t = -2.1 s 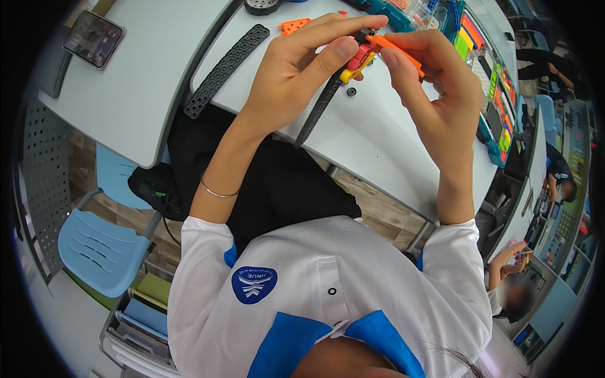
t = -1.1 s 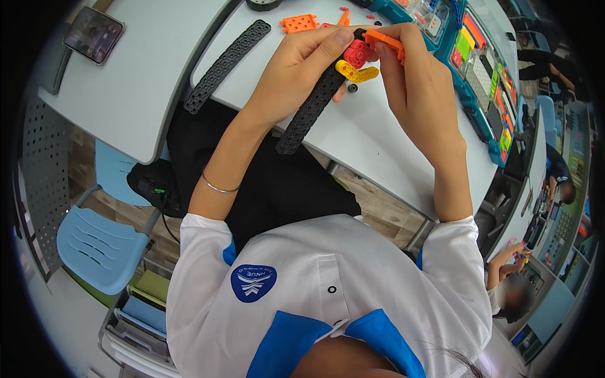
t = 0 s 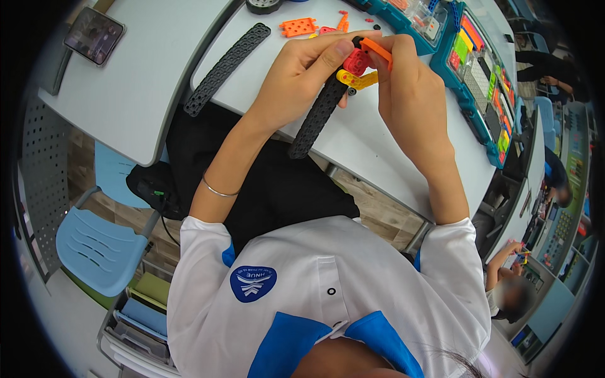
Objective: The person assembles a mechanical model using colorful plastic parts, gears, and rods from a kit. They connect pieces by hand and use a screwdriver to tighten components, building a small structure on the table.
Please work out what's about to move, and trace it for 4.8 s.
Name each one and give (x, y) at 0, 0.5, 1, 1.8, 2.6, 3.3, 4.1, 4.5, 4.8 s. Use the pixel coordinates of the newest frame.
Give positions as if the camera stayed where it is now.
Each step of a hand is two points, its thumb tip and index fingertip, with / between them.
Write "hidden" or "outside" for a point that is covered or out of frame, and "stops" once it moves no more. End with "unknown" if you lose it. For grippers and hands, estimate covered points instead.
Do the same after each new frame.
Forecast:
black perforated strip with red, yellow and orange parts: (329, 96) (330, 97) (331, 93) (362, 50) outside (321, 0) (327, 13) (333, 14) (332, 15)
orange rectangular plate: (299, 27) (299, 27) (299, 27) hidden (291, 30) (390, 11) (393, 12) (393, 13) (400, 17)
left hand: (352, 43)/(378, 44) (353, 45)/(379, 42) (350, 43)/(368, 44) (333, 57)/(331, 10) (261, 1)/outside (299, 18)/outside (312, 28)/outside (316, 30)/outside (316, 31)/outside
right hand: (372, 60)/(378, 45) (375, 66)/(377, 46) (365, 57)/(372, 39) (392, 66)/(388, 43) (304, 48)/(298, 27) (386, 13)/outside (382, 10)/outside stops

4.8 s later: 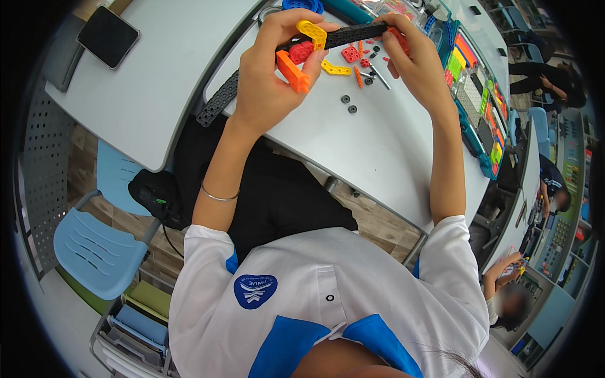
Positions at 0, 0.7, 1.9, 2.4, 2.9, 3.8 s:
black perforated strip with red, yellow and orange parts: (337, 37) (322, 109) (314, 101) (314, 102) (315, 105) (318, 115)
orange rectangular plate: (398, 39) (377, 70) (350, 59) (349, 60) (350, 62) (346, 65)
left hand: (322, 52)/(321, 21) (341, 56)/(355, 104) (331, 61)/(340, 87) (330, 61)/(338, 88) (333, 65)/(337, 93) (338, 74)/(341, 97)
right hand: (383, 35)/(376, 25) (359, 67)/(349, 42) (365, 77)/(366, 66) (366, 82)/(362, 65) (366, 80)/(363, 65) (355, 85)/(359, 72)

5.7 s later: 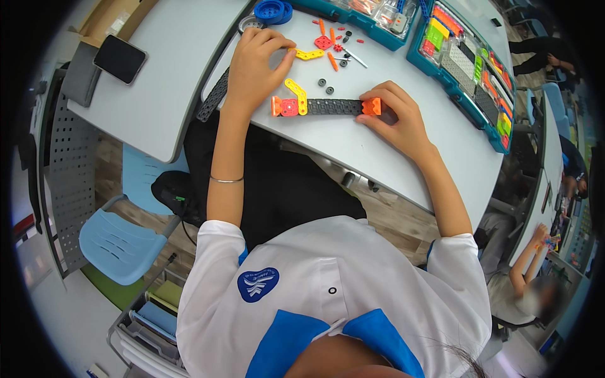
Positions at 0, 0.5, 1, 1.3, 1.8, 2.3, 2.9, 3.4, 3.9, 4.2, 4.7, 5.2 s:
black perforated strip with red, yellow and orange parts: (326, 107) (321, 95) (322, 94) (323, 96) (335, 101) (336, 106) (331, 113) (340, 105) (339, 105) (337, 105) (316, 108) (340, 103)
orange rectangular plate: (372, 107) (365, 93) (366, 95) (369, 93) (381, 96) hidden hidden (384, 101) (384, 101) (380, 103) (382, 100) (383, 97)
orange connector peg: (333, 61) (333, 61) (333, 61) (329, 59) (322, 55) (314, 85) (310, 85) (307, 85) (306, 84) (306, 81) stops
left hand: (290, 54)/(290, 46) (271, 37)/(274, 29) (302, 104)/(277, 67) (303, 108)/(284, 76) (315, 119)/(299, 76) (329, 124)/(308, 79) (333, 125)/(311, 82) (321, 122)/(307, 81) (321, 120)/(307, 80) (321, 121)/(305, 78) (319, 120)/(299, 78) (324, 119)/(303, 75)
right hand: (359, 121)/(366, 101) (354, 110)/(360, 87) (365, 74)/(366, 63) (329, 52)/(337, 49) (332, 57)/(330, 51) (325, 87)/(323, 78) (328, 97)/(325, 83) (329, 37)/(326, 24) (344, 34)/(337, 22) (341, 79)/(331, 70) (323, 107)/(313, 92) (354, 31)/(346, 22)

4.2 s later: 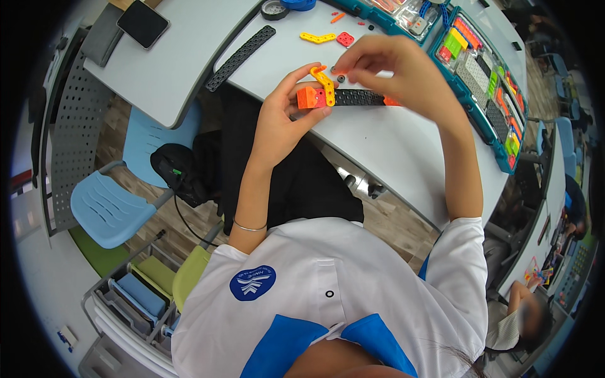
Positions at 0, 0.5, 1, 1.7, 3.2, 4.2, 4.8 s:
black perforated strip with red, yellow and orange parts: (347, 97) (326, 98) (350, 96) (347, 96) (339, 97) stops
orange connector peg: (320, 69) (320, 68) (320, 67) (319, 67) (317, 69) (298, 71) (294, 71)
left hand: (329, 111)/(319, 67) (326, 110)/(313, 66) (332, 109)/(317, 64) (328, 109)/(315, 65) (331, 111)/(316, 65) (319, 105)/(302, 64) (315, 96)/(301, 62)
right hand: (354, 71)/(345, 60) (332, 95)/(324, 78) (373, 27)/(366, 19) (360, 35)/(358, 30) (324, 111)/(324, 91) (370, 93)/(370, 83) (371, 50)/(372, 45)

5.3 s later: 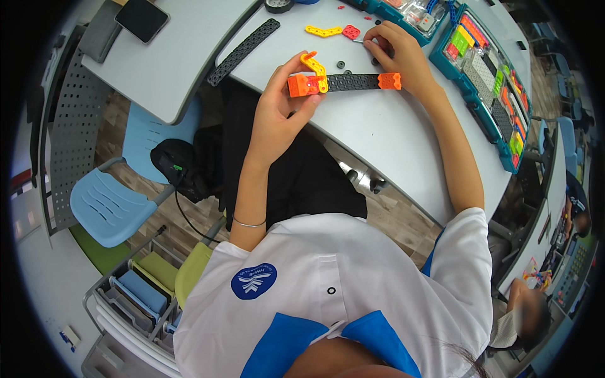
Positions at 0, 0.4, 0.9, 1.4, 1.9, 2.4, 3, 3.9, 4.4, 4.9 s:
orange rectangular plate: (389, 81) (384, 77) (391, 86) (394, 100) (391, 95) stops
orange connector peg: (310, 56) (298, 58) (306, 62) hidden hidden hidden hidden hidden hidden hidden
long metal rod: (390, 51) (390, 51) (390, 51) (390, 51) (390, 51) (410, 65) (430, 60) (427, 66) (425, 70) (423, 71)
small gray ring spacer: (340, 64) (340, 64) (340, 64) (340, 64) (340, 64) (340, 64) (364, 61) (399, 59) (401, 60) (396, 51)
short metal pin: (359, 42) (384, 24) (378, 29) (372, 33) (366, 38) stops
left hand: (318, 94)/(302, 52) (305, 94)/(295, 55) (305, 100)/(298, 60) (312, 115)/(306, 72) (318, 111)/(314, 71) (307, 76)/(304, 49) (339, 58)/(337, 50) (394, 61)/(391, 58) (396, 64)/(393, 60) (392, 55)/(392, 45)
right hand: (366, 44)/(368, 39) (386, 27)/(386, 22) (389, 27)/(390, 23) (387, 29)/(387, 24) (386, 35)/(383, 25) (401, 70)/(400, 54) (419, 62)/(410, 51) (401, 69)/(401, 52) stops

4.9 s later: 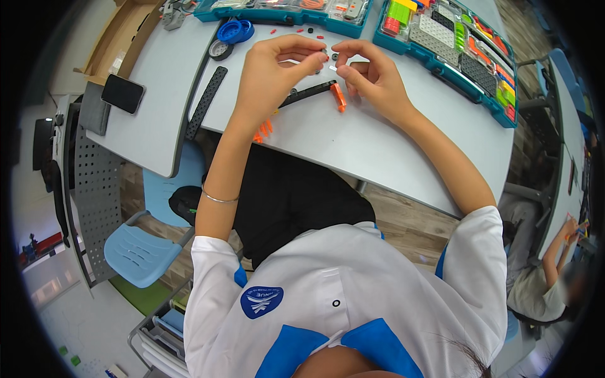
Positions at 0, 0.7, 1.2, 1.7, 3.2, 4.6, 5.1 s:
long metal rod: (338, 64) (336, 67) (336, 69) (335, 66) (273, 117) (249, 119) (273, 119)
small gray ring spacer: (324, 53) (330, 65) (333, 69) (326, 70) hidden (236, 141) (260, 141)
small red connector: (320, 54) (320, 54) (320, 54) (320, 54) hidden (327, 54) (280, 96)
left hand: (323, 58)/(324, 48) (326, 68)/(327, 59) (331, 74)/(329, 66) (328, 75)/(321, 68) (247, 115)/(264, 96) (221, 147)/(225, 132) (253, 143)/(255, 130)
right hand: (340, 71)/(335, 53) (344, 64)/(336, 55) (343, 68)/(336, 58) (347, 61)/(340, 49) (319, 55)/(317, 46) (328, 57)/(325, 50) (282, 101)/(269, 94)

